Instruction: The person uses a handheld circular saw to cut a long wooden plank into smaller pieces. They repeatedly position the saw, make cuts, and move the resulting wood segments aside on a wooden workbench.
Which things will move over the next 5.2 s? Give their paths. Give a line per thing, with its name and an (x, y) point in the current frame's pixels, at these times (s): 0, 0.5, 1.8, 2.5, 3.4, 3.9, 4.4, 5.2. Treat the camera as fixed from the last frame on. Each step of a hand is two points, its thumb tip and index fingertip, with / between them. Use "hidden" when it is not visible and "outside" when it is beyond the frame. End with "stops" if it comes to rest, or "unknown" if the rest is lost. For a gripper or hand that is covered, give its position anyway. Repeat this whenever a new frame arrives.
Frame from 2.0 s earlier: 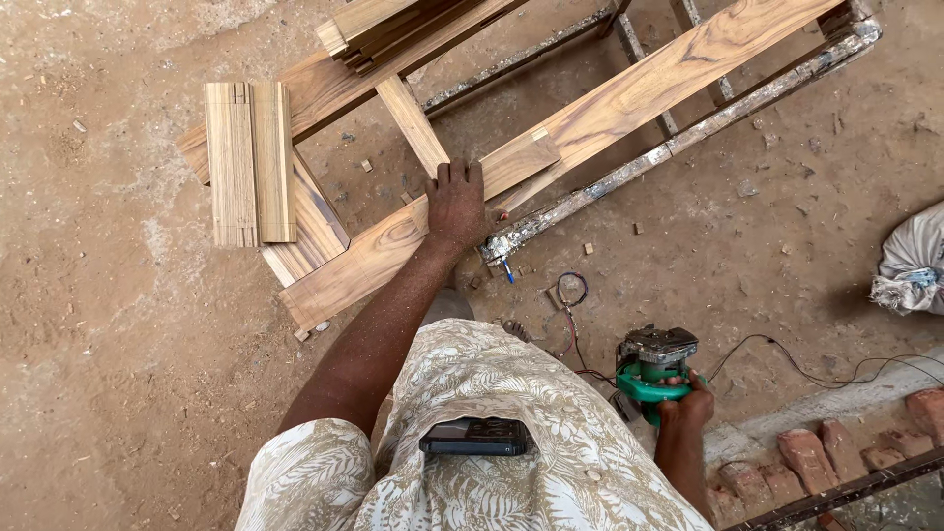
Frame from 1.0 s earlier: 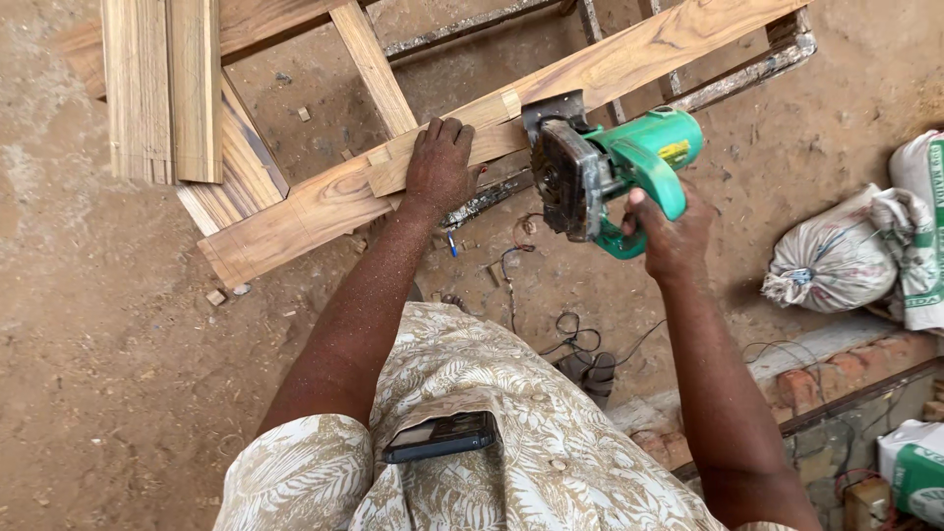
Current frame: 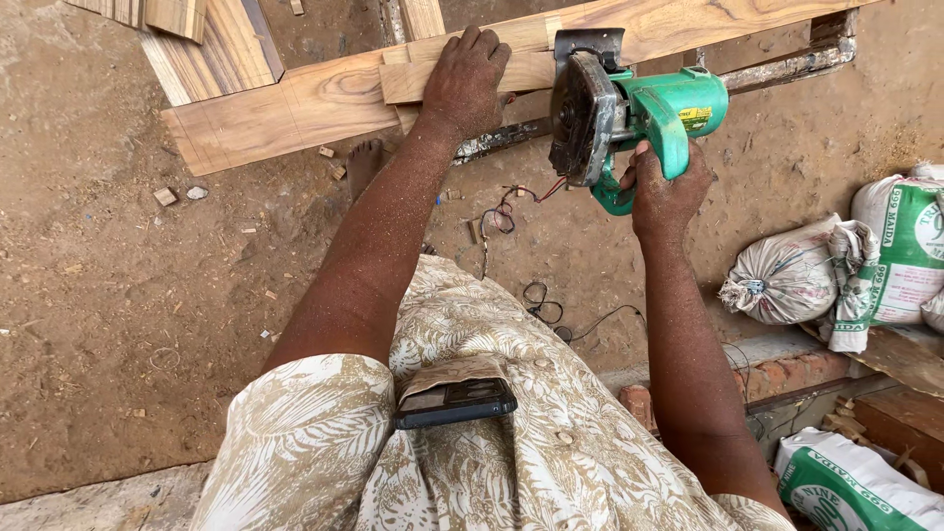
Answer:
green handheld circular saw: (631, 121) (631, 114) (625, 105) (620, 98) (621, 90) (624, 82) (627, 70) (736, 215)
short notched wooden slat: (469, 77) (468, 73) (467, 74) (465, 74) (463, 75) (464, 76) (475, 81) (496, 91)
right hand: (642, 142)/(647, 142) (643, 138)/(652, 135) (638, 126)/(649, 121) (637, 118)/(646, 112) (639, 105)/(647, 101) (640, 95)/(649, 93) (641, 79)/(648, 76) (763, 244)/(768, 235)

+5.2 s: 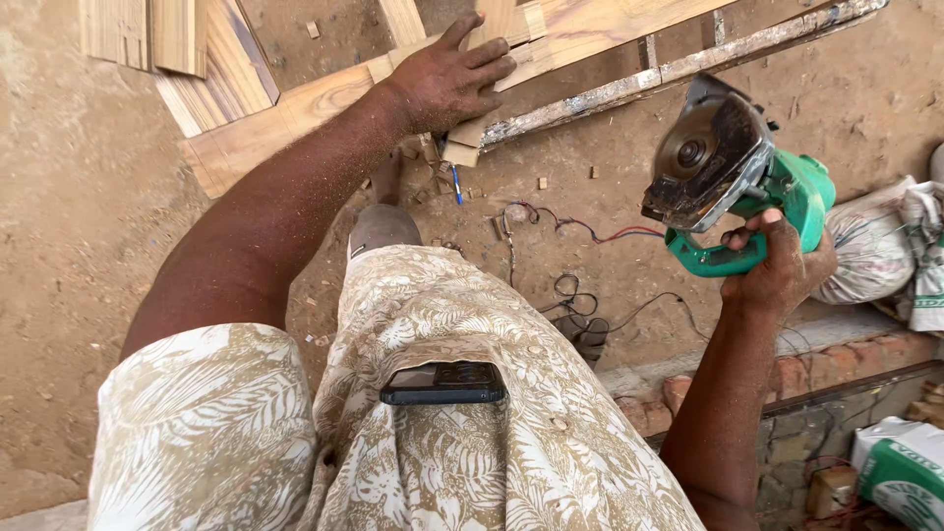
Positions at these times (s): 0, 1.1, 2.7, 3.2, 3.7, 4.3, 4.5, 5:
green handheld circular saw: (740, 180) (676, 171) (605, 102) (606, 100) (609, 93) (611, 83) (613, 82) (614, 70)
short notched wooden slat: (481, 81) (466, 62) (446, 65) stops
left hand: (457, 100)/(489, 98) (483, 92)/(476, 44) (501, 82)/(487, 51) (503, 81)/(488, 50) unknown
right hand: (772, 209)/(779, 199) (710, 203)/(710, 195) (622, 123)/(629, 119) (621, 119)/(632, 112) (624, 114)/(636, 103) (625, 102)/(633, 94) (624, 97)/(633, 92) (628, 86)/(634, 78)

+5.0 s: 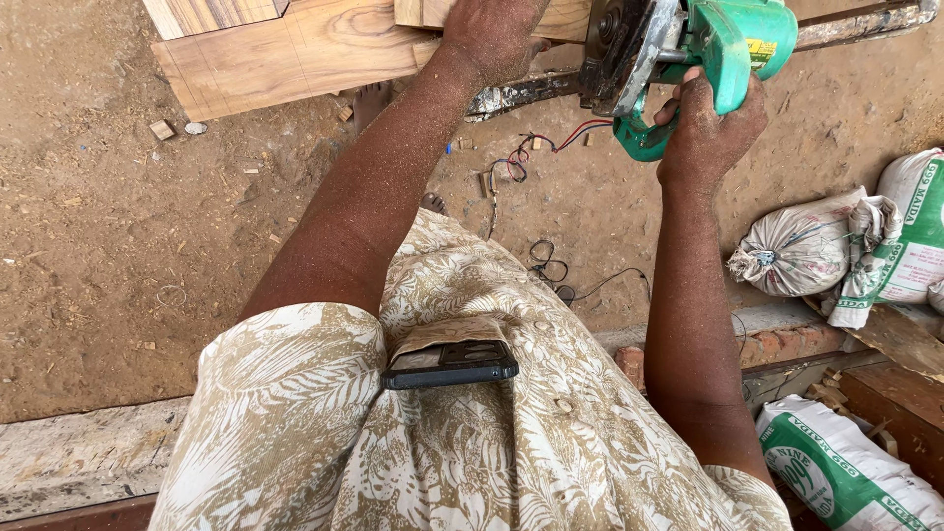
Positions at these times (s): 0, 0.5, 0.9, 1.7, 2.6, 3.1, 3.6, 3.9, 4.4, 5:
green handheld circular saw: (686, 53) (765, 43) (745, 182) (687, 227) (674, 245) (694, 223) (749, 126) (707, 75) (687, 67) (678, 67)
short notched wooden slat: (497, 13) (499, 11) (403, 41) (270, 47) stops
left hand: (542, 45)/(541, 0) (523, 49)/outside (428, 44)/outside outside outside (538, 11)/outside (526, 28)/outside (533, 27)/outside (535, 24)/outside (537, 19)/outside
right hand: (697, 74)/(704, 66) (810, 59)/(810, 48) (782, 224)/(784, 210) (722, 257)/(717, 255) (705, 271)/(696, 277) (727, 250)/(726, 242) (774, 173)/(774, 164) (718, 111)/(726, 103) (691, 102)/(697, 97) (687, 98)/(700, 90)

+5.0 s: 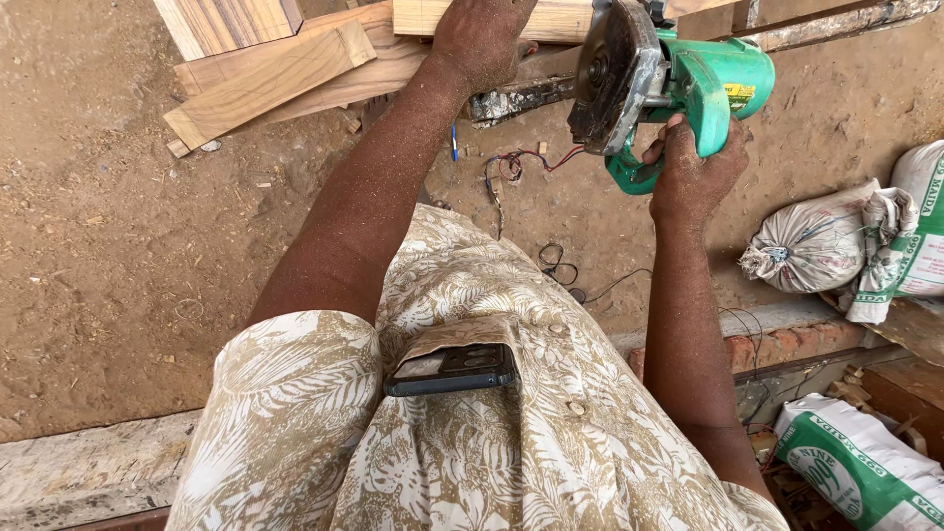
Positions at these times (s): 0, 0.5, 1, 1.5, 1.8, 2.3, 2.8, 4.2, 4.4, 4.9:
green handheld circular saw: (664, 89) (665, 83) (663, 78) (667, 73) (671, 70) (670, 64) (683, 43) (728, 202) (726, 152) (665, 99)
left hand: (529, 44)/outside (531, 46)/outside (530, 48)/outside (530, 48)/(528, 4) (531, 49)/(530, 4) (529, 49)/outside (528, 51)/outside (491, 34)/outside (511, 52)/outside (543, 49)/outside
right hand: (674, 118)/(688, 110) (673, 112)/(690, 104) (675, 109)/(685, 102) (678, 99)/(688, 90) (682, 93)/(694, 84) (680, 89)/(694, 77) (696, 65)/(703, 52) (752, 234)/(752, 228) (751, 195)/(753, 186) (673, 129)/(682, 125)

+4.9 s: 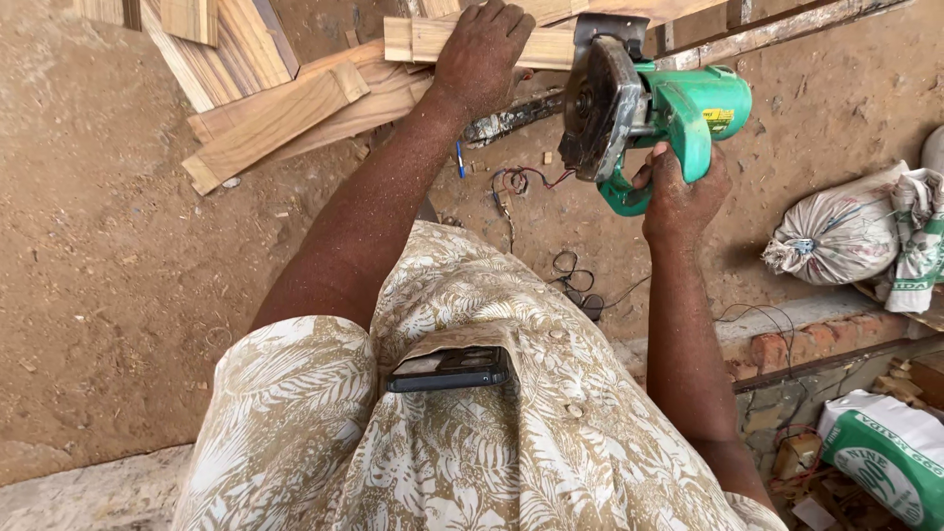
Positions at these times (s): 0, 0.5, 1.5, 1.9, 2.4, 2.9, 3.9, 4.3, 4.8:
green handheld circular saw: (649, 112) (646, 111) (643, 103) (647, 100) (649, 96) (654, 86) (695, 77) (695, 209) (655, 208)
short grooved wooden slat: (479, 44) (476, 44) (474, 50) (476, 52) (475, 55) (475, 56) (470, 47) (377, 7) (214, 77)
left hand: (531, 75)/(525, 18) (530, 70)/(531, 18) (529, 69)/(527, 32) (525, 70)/(522, 40) (520, 74)/(519, 44) (522, 74)/(522, 43) (510, 71)/(515, 22) (391, 32)/outside (263, 82)/(226, 25)
right hand: (660, 140)/(669, 136) (657, 136)/(673, 125) (657, 126)/(672, 118) (660, 123)/(672, 113) (663, 115)/(676, 107) (667, 106)/(681, 96) (735, 105)/(739, 98) (737, 238)/(733, 234) (697, 228)/(695, 231)

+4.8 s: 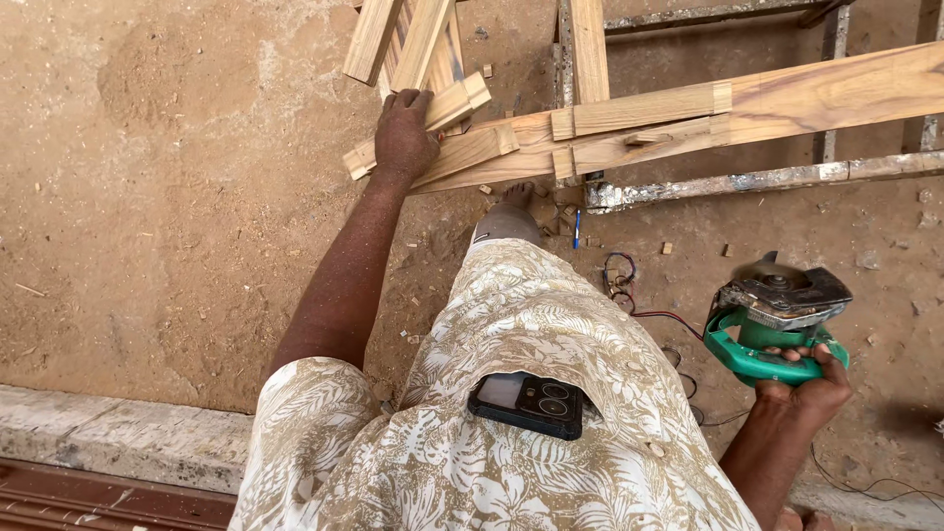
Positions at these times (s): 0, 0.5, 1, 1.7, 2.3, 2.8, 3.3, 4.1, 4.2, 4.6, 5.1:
green handheld circular saw: (776, 317) (777, 325) (773, 340) (771, 339) (784, 193) (750, 172) (744, 172) (750, 171) (749, 169) stops
short grooved wooden slat: (423, 41) (439, 25) (523, 8) (645, 104) (611, 110) (592, 110) (590, 123) stops
left hand: (440, 137)/(428, 95) (427, 49)/(393, 23) (496, 73)/(474, 37) (614, 139)/(626, 91) (638, 146)/(644, 90) (638, 142)/(642, 92) (638, 141)/(632, 121) (640, 143)/(622, 138) stops
right hand: (824, 350)/(821, 352) (821, 356)/(818, 360) (814, 376)/(810, 375) (811, 373)/(806, 370) (801, 230)/(813, 229) (762, 201)/(769, 200) (757, 196)/(769, 190) (761, 192)/(776, 184) (761, 192)/(775, 184) (760, 191)/(770, 181) (762, 183)/(772, 176)

